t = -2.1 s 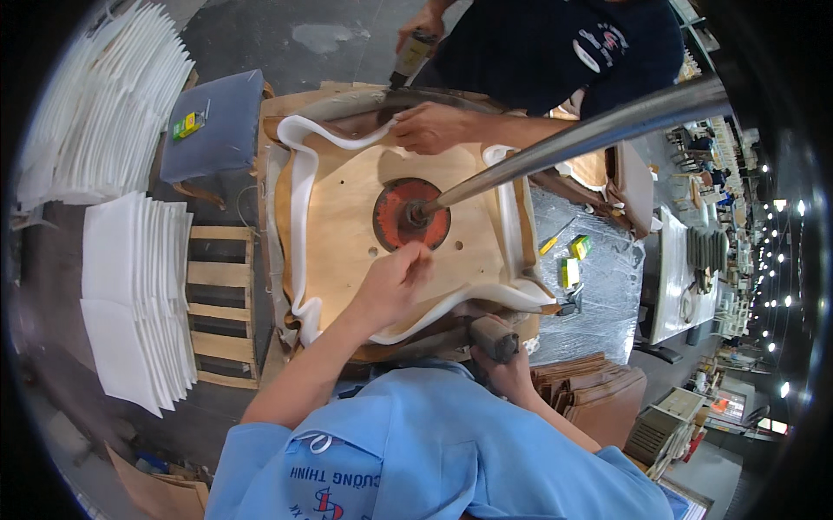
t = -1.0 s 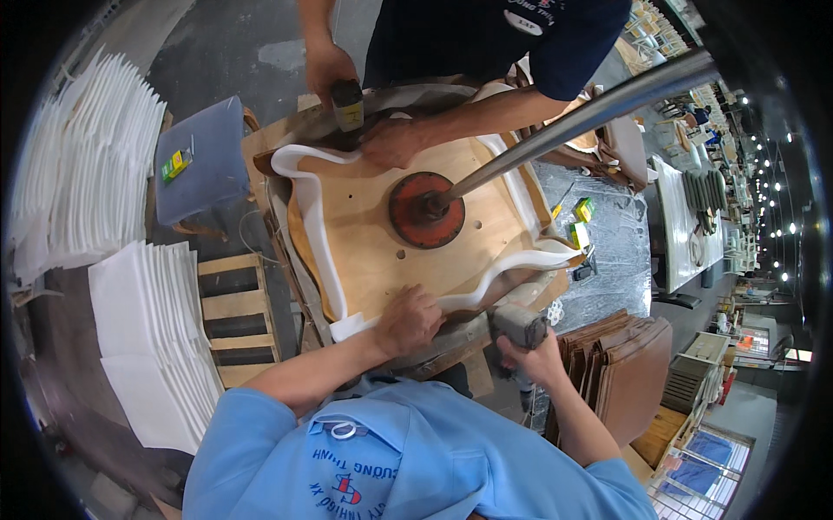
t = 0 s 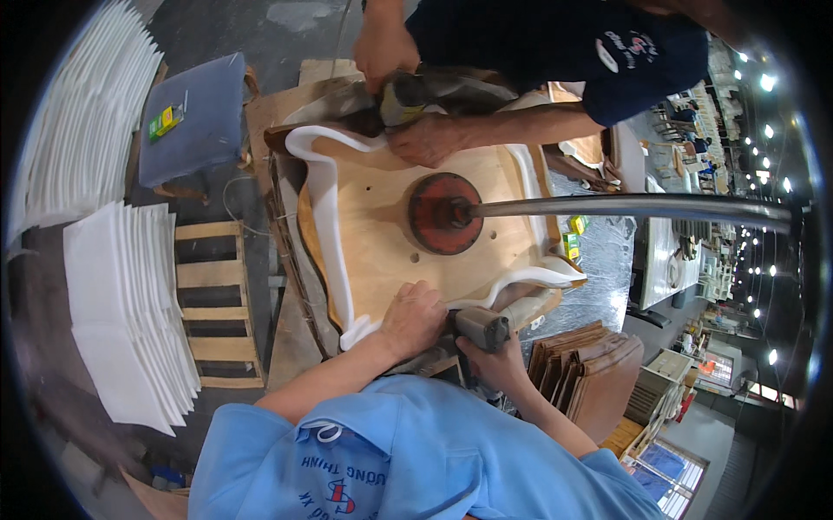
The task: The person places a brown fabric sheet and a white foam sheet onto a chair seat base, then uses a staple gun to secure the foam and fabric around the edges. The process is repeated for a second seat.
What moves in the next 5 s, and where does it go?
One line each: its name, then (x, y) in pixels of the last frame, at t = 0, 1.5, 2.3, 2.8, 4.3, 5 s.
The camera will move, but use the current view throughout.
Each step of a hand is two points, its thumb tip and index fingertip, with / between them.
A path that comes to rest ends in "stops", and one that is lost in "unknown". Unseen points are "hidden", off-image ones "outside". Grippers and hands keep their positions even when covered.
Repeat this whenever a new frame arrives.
grey pneumatic staple gun: (480, 331) (535, 296) (529, 299) (528, 293) (521, 300) (516, 308)
left hand: (443, 316)/(438, 315) (498, 289)/(494, 277) (494, 292)/(488, 285) (490, 296)/(481, 290) (479, 302)/(473, 298) (474, 304)/(468, 296)
right hand: (458, 340)/(467, 313) (521, 308)/(522, 297) (515, 315)/(517, 301) (514, 308)/(516, 292) (507, 316)/(510, 295) (502, 322)/(504, 304)

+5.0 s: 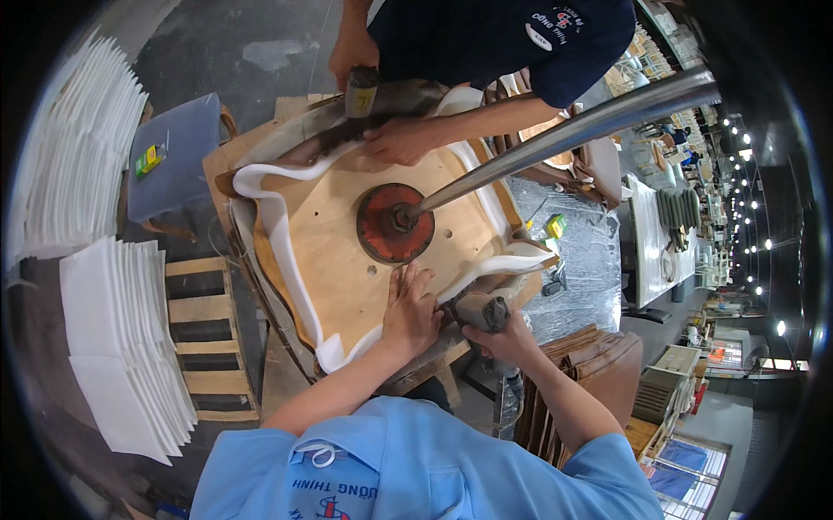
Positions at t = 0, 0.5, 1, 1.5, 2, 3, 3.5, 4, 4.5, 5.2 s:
grey pneumatic staple gun: (480, 313) (476, 314) (472, 317) (470, 322) (464, 320) (454, 323) (442, 327) (410, 305) (444, 290) (485, 258)
left hand: (439, 314)/(433, 307) (432, 314)/(431, 309) (430, 317)/(425, 300) (428, 314)/(422, 306) (426, 305)/(422, 302) (315, 350)/(310, 342) (309, 313)/(303, 330) (317, 322)/(315, 338) (333, 338)/(337, 354) (377, 337)/(391, 360)
right hand: (465, 329)/(468, 311) (461, 331)/(465, 310) (456, 332)/(459, 309) (450, 336)/(454, 320) (446, 338)/(452, 322) (437, 347)/(443, 328) (427, 352)/(440, 314) (416, 334)/(435, 292) (428, 327)/(441, 300) (447, 318)/(434, 346)

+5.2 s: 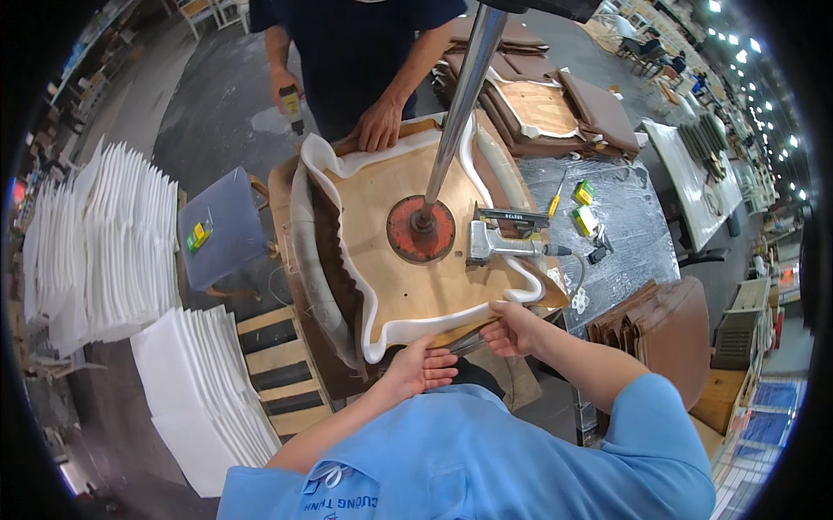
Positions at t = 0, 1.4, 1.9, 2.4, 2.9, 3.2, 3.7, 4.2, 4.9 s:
grey pneumatic staple gun: (502, 238) (502, 238) (502, 238) (489, 241) (568, 238) (555, 327) (527, 305) (527, 293) (526, 293)
left hand: (427, 332)/(445, 351) (393, 325)/(421, 346) (398, 344)/(414, 363) (494, 332)/(486, 321) (490, 322)/(483, 315) (490, 318)/(484, 312) (497, 305)/(487, 304) (499, 299)/(490, 297) (498, 299)/(494, 300)
right hand: (489, 302)/(483, 331) (500, 293)/(493, 325) (497, 308)/(505, 329) (484, 265)/(487, 234) (553, 253)/(558, 223) (542, 334)/(546, 312) (515, 316)/(519, 320) (513, 305)/(518, 304) (513, 308)/(518, 304)

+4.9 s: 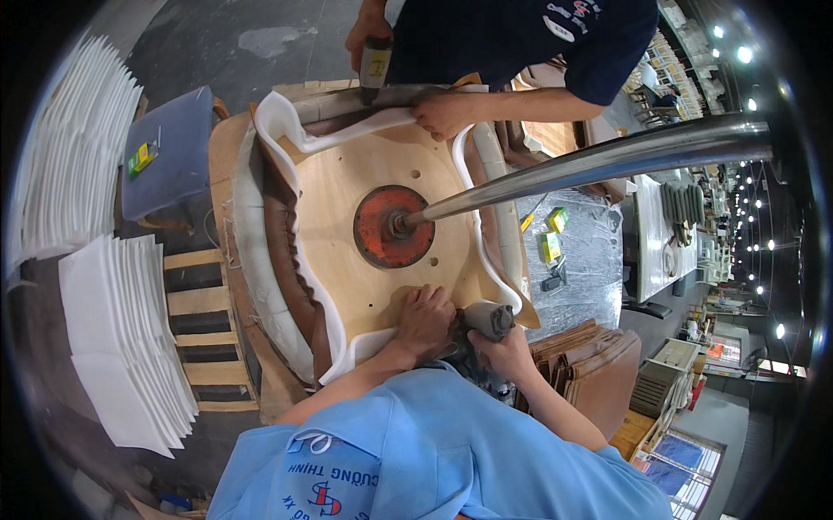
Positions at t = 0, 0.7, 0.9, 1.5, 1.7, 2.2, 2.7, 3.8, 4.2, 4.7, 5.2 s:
grey pneumatic staple gun: (487, 324) (483, 345) (481, 341) (483, 337) (480, 344) (445, 333) (439, 330) (488, 321) (483, 318) (482, 323) (478, 313)
left hand: (454, 317)/(448, 315) (421, 310)/(413, 304) (390, 346)/(384, 329) (398, 334)/(391, 332) (402, 329)/(393, 328) (407, 322)/(398, 323) (407, 323)/(401, 322) (449, 309)/(447, 296) (449, 313)/(447, 299) (445, 309)/(443, 298) (441, 314)/(435, 305)
right hand: (470, 335)/(474, 329) (462, 355)/(470, 335) (459, 350)/(468, 330) (463, 348)/(473, 330) (456, 355)/(463, 337) (425, 342)/(432, 342) (415, 337)/(422, 336) (472, 330)/(476, 333) (464, 326)/(471, 320) (462, 333)/(468, 330) (460, 323)/(467, 319)

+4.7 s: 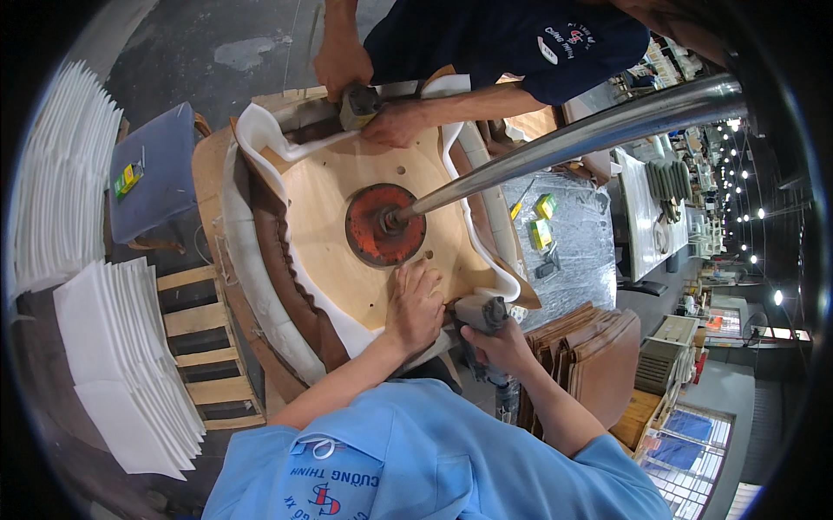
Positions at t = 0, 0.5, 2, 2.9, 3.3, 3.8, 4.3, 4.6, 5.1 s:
grey pneumatic staple gun: (482, 318) (477, 309) (467, 318) (456, 316) (456, 328) (517, 342) (529, 297) (509, 296) (525, 304)
wooden chair seat with foam and brown cover: (380, 235) (379, 232) (380, 234) (373, 235) (372, 236) (439, 243) (427, 229) (420, 234) (391, 235)
padded rotating seat mould: (370, 243) (370, 243) (370, 243) (370, 243) (370, 243) (386, 237) (367, 231) (364, 237) (369, 231)
left hand: (443, 308)/(440, 298) (439, 313)/(433, 305) (424, 310)/(420, 306) (417, 313)/(414, 291) (405, 308)/(408, 291) (435, 377)/(437, 354) (412, 357)/(405, 335) (405, 361)/(398, 336) (398, 353)/(396, 328)
right hand: (463, 331)/(468, 327) (459, 321)/(466, 316) (445, 330)/(457, 331) (437, 328)/(444, 325) (435, 326)/(442, 320) (509, 329)/(508, 330) (523, 301)/(540, 292) (511, 291)/(528, 281) (496, 242)/(504, 234)

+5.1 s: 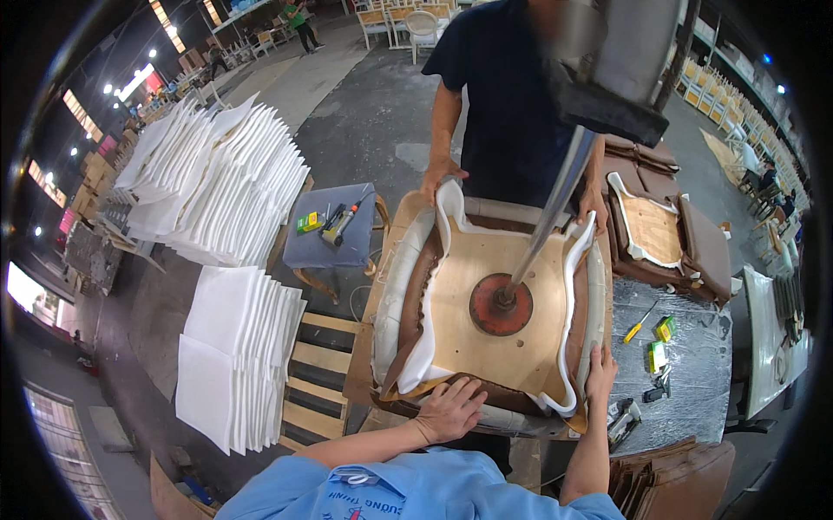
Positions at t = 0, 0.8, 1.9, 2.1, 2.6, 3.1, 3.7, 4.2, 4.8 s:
wooden chair seat with foam and brown cover: (497, 308) (490, 310) (533, 197) stops
brown fabric sheet: (690, 486) (690, 486) (690, 486) (690, 486) (690, 486) outside (688, 507) (696, 491) outside
left hand: (479, 415)/(485, 393) (482, 422)/(489, 399) (507, 448)/(515, 430) (514, 441)/(523, 422) (553, 408)/(555, 379) (540, 409)/(540, 382) (540, 406)/(530, 374) (565, 409)/(556, 375) (510, 435)/(514, 399)
right hand: (594, 344)/(607, 342) (594, 343)/(603, 342) (598, 416)/(613, 397) (601, 446)/(613, 433) (674, 477)/(677, 477) (692, 476)/(692, 481) (698, 491)/(692, 495) (730, 498)/(726, 503) unknown

